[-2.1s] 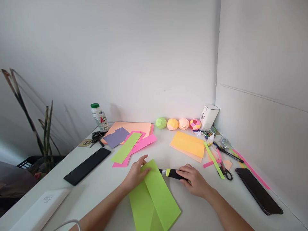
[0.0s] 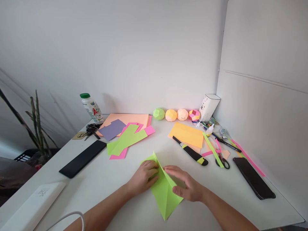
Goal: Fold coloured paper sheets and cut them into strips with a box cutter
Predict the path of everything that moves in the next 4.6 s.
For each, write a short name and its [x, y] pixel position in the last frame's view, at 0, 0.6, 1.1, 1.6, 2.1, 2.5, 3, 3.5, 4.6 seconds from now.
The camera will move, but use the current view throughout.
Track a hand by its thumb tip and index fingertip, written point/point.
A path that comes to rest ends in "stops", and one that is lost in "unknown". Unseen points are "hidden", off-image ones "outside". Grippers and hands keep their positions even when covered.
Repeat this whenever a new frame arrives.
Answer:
black and yellow box cutter: [191, 152] [191, 152] [191, 152] [191, 152] [191, 152] [189, 150] [189, 155] [199, 214] [201, 212]
creased green paper sheet: [165, 187] [159, 186] [163, 191] [161, 189] [163, 189] [156, 179] [155, 179] [155, 179] [158, 178]
left hand: [159, 176]/[159, 177] [143, 159]/[146, 155] [156, 172]/[159, 165] [156, 172]/[158, 166] [156, 172]/[157, 165] [150, 166]/[157, 165] [155, 167]/[157, 165] [155, 167]/[157, 165] [166, 192]/[161, 165]
right hand: [173, 190]/[165, 170] [163, 210]/[157, 189] [161, 185]/[157, 176] [167, 204]/[165, 190] [187, 214]/[182, 213] [191, 160]/[189, 153] [198, 163]/[194, 156] [219, 227]/[208, 212] outside/[210, 214]

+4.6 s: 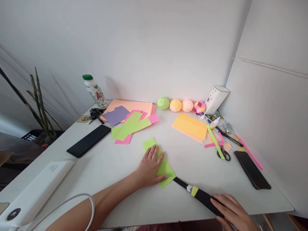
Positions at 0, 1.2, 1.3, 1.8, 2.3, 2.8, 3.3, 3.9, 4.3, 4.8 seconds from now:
black and yellow box cutter: [202, 196] [196, 188] [194, 185] [192, 185] [193, 186] [192, 184] [191, 182] [192, 182] [188, 176] [187, 173]
left hand: [168, 177]/[164, 153] [168, 177]/[165, 153] [168, 178]/[165, 153] [169, 182]/[167, 154] [169, 177]/[166, 151] [168, 176]/[167, 151] [166, 179]/[168, 158] [167, 179]/[168, 159] [168, 179]/[168, 156] [168, 178]/[168, 153]
right hand: [217, 217]/[209, 198] [209, 206]/[202, 191] [206, 201]/[199, 187] [206, 202]/[198, 188] [208, 205]/[200, 188] [208, 203]/[199, 186] [206, 200]/[197, 185] [206, 201]/[198, 186] [201, 192]/[193, 179] [200, 189]/[193, 178]

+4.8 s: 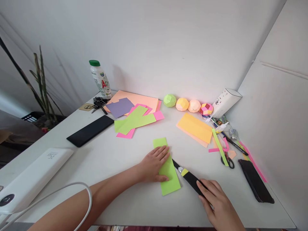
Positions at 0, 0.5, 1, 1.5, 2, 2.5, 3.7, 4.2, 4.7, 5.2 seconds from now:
black and yellow box cutter: [190, 178] [187, 171] [187, 171] [183, 160] [178, 150] [188, 141] [192, 143] stops
creased green paper sheet: [167, 168] [168, 168] [167, 169] [168, 169] [168, 170] [167, 168] [164, 175] [177, 171] [179, 165] [177, 166]
left hand: [170, 181]/[171, 154] [169, 182]/[172, 153] [169, 161]/[167, 154] [168, 161]/[165, 154] [168, 161]/[165, 154] [162, 148]/[161, 143] [161, 151]/[163, 143] [169, 150]/[164, 140] [169, 146]/[167, 140] [166, 146]/[165, 145]
right hand: [202, 196]/[195, 183] [198, 185]/[191, 174] [197, 185]/[190, 175] [193, 171]/[186, 162] [188, 160]/[181, 152] [210, 143]/[194, 133] [202, 143]/[178, 147] [182, 164]/[176, 151] [182, 162]/[179, 159] [178, 164]/[180, 164]

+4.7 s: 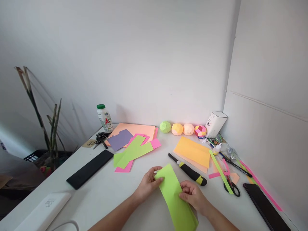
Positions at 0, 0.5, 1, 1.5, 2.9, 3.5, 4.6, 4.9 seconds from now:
black and yellow box cutter: [188, 170] [188, 170] [188, 170] [188, 170] [192, 163] [200, 160] [215, 166] [222, 170]
creased green paper sheet: [176, 198] [174, 200] [171, 193] hidden [138, 159] [137, 155] [139, 158] [139, 158]
yellow-orange paper sheet: [193, 151] [193, 151] [193, 151] [193, 151] [193, 151] [193, 151] [197, 180] [199, 197]
left hand: [164, 177]/[163, 168] [161, 177]/[160, 175] [161, 179]/[162, 174] unknown
right hand: [179, 194]/[177, 190] [175, 196]/[178, 196] [172, 192]/[174, 194] [181, 185]/[178, 186] [195, 170]/[194, 160] [201, 164]/[203, 162] unknown

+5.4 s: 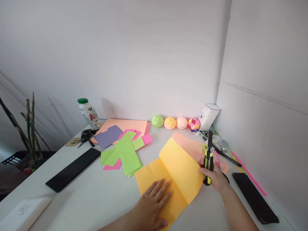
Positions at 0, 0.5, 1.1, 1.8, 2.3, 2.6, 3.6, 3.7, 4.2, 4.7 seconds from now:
black and yellow box cutter: [209, 160] [199, 164] [186, 181] [193, 165] [185, 164] [186, 165] [191, 167] stops
yellow-orange paper sheet: [171, 183] [165, 192] [157, 199] [155, 202] [155, 201] [154, 200] [154, 199] stops
left hand: [168, 225]/[174, 192] [164, 206]/[160, 207] [161, 191]/[164, 194] [164, 194]/[170, 175] [166, 193]/[166, 170] [165, 194]/[165, 170] [168, 191]/[164, 166] [168, 190]/[164, 165] unknown
right hand: [200, 169]/[204, 165] [199, 177]/[198, 173] [180, 183]/[180, 186] [190, 171]/[190, 170] [186, 167]/[188, 162] [185, 166]/[184, 163] [176, 189]/[173, 175] stops

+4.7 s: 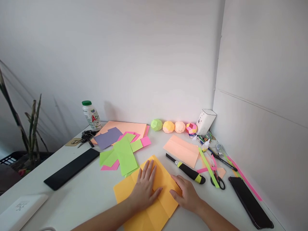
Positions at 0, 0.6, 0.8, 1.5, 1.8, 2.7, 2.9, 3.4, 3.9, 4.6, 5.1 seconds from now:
left hand: [161, 186]/[157, 166] [156, 182]/[156, 165] [157, 182]/[157, 165] [155, 182]/[156, 166] [155, 182]/[156, 166] [152, 180]/[152, 164] [152, 180]/[152, 164] [152, 180]/[152, 164] [152, 181]/[152, 164] [151, 180]/[153, 166] [149, 175]/[151, 167]
right hand: [172, 191]/[169, 176] [171, 191]/[168, 176] [171, 191]/[168, 175] [170, 192]/[168, 176] [170, 193]/[168, 177] [168, 197]/[166, 176] [169, 195]/[166, 176] [167, 196]/[164, 177] [169, 199]/[167, 179] [170, 203]/[165, 181] [174, 188]/[168, 181]

